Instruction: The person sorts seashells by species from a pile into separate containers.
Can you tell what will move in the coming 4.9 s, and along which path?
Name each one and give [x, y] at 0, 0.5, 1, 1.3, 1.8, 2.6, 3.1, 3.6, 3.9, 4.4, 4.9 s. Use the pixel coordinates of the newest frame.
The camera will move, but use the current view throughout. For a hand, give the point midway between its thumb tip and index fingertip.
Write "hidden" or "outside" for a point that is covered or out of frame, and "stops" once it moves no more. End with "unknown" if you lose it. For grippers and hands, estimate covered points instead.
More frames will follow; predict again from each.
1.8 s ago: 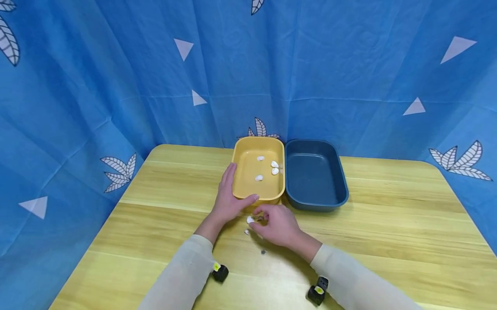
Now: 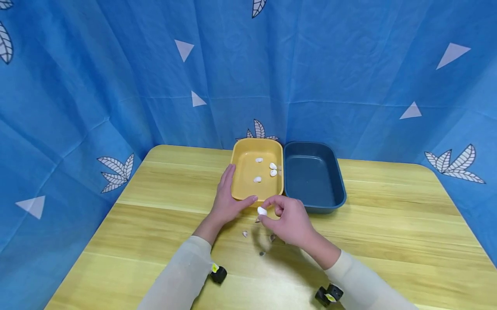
large white seashell: [262, 211] [268, 179] [262, 158] [263, 154] [263, 153] [273, 168] stops
right hand: [262, 212] [268, 181] [264, 160] [264, 156] [265, 154] [264, 155] [270, 151] [278, 158] [279, 171] [284, 207] [290, 235]

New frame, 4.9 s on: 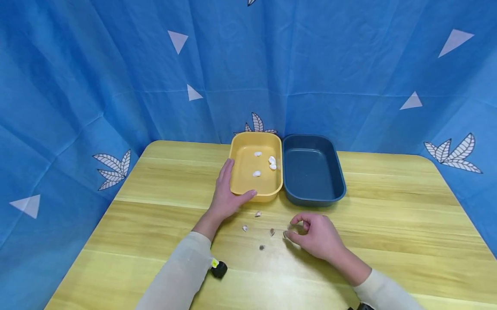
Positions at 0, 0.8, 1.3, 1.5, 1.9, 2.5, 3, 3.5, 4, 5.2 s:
small gray-white seashell: [285, 234] [286, 235] [287, 236] [288, 236] [289, 236] [290, 236] [295, 219] [305, 173] [302, 155] [297, 159]
right hand: [290, 229] [288, 235] [289, 236] [291, 236] [292, 237] [291, 236] [297, 218] [307, 175] [303, 156] [298, 158]

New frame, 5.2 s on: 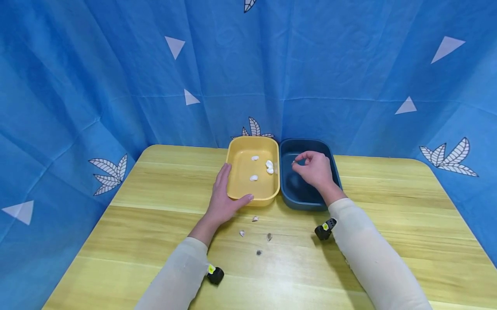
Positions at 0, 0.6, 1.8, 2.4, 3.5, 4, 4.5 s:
small gray-white seashell: [294, 163] [295, 178] stops
right hand: [295, 162] [297, 165] [279, 225] [271, 234] [270, 240] stops

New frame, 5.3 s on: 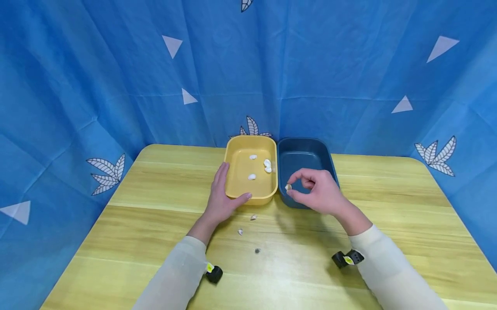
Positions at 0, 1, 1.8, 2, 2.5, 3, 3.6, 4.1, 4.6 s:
small brownish seashell: [288, 187] [289, 161] [285, 173] stops
right hand: [290, 189] [291, 161] [291, 161] [290, 162] [285, 178] [270, 215] [256, 241] [255, 241] [258, 235]

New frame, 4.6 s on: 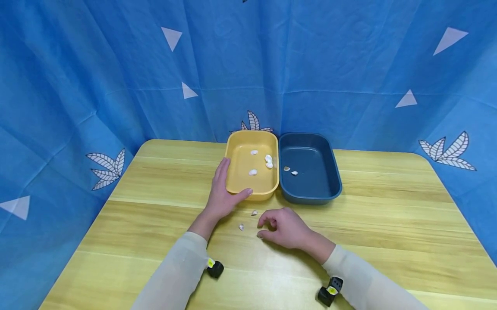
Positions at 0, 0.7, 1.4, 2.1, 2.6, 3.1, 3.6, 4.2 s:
small dark gray seashell: [260, 242] [260, 242] [263, 229] [263, 230] [267, 224] [289, 180] [299, 156] [297, 155]
right hand: [260, 230] [266, 226] [262, 231] [263, 231] [270, 224] [291, 183] [301, 158] [300, 156]

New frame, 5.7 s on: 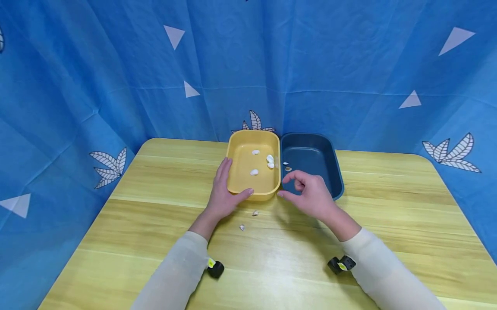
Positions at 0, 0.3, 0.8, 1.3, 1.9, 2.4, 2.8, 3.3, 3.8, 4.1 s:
small pointed striped seashell: [255, 214] [255, 214] [255, 214] [255, 214] [256, 215] [257, 216] [264, 206] [286, 173] [302, 154] [304, 152]
right hand: [282, 188] [273, 202] [261, 214] [257, 214] [256, 215] [259, 215] [266, 207] [287, 175] [304, 155] [306, 154]

